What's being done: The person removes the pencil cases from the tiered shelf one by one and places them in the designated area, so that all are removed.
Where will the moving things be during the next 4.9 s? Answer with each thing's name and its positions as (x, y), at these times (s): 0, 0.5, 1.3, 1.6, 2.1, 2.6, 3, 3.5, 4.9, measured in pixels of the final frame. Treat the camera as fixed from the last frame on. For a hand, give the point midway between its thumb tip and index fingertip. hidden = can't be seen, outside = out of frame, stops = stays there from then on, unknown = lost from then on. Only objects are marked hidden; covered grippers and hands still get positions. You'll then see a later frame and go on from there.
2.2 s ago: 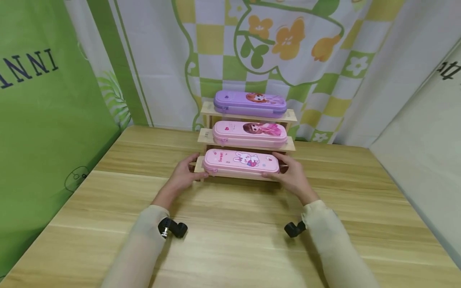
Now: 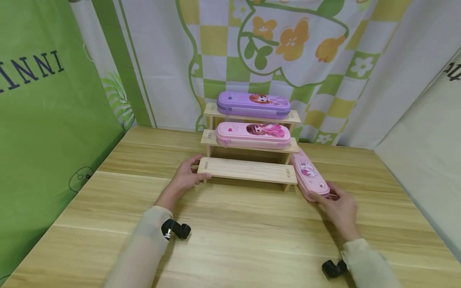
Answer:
pink bunny pencil case: (309, 174) (301, 170) stops
pink princess pencil case: (254, 134) (254, 134) (254, 134) (252, 134) (249, 135) (257, 138) (288, 146) (338, 157) (337, 172)
right hand: (319, 187) (307, 183) (297, 138) (282, 133) (277, 134) (287, 137) (319, 145) (371, 162) (361, 180)

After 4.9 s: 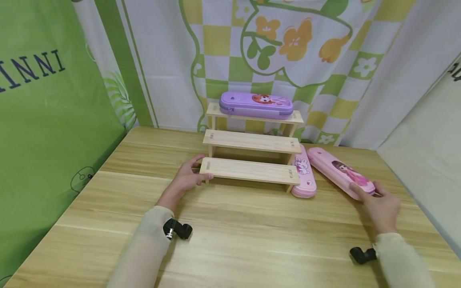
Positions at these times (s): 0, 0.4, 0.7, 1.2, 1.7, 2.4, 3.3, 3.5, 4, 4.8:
pink princess pencil case: (340, 173) (332, 173) (327, 172) stops
purple princess pencil case: (256, 105) (256, 105) (256, 105) (256, 105) (256, 105) (256, 104) (275, 108) (291, 111) (345, 126) (372, 169)
right hand: (364, 181) (349, 189) (341, 188) (336, 186) (318, 130) (285, 102) (302, 106) (320, 110) (376, 132) (400, 181)

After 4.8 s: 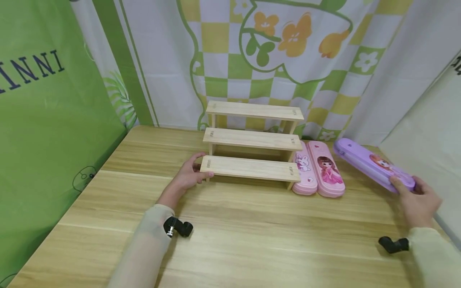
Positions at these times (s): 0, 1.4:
purple princess pencil case: (373, 166) (360, 173)
right hand: (402, 177) (379, 187)

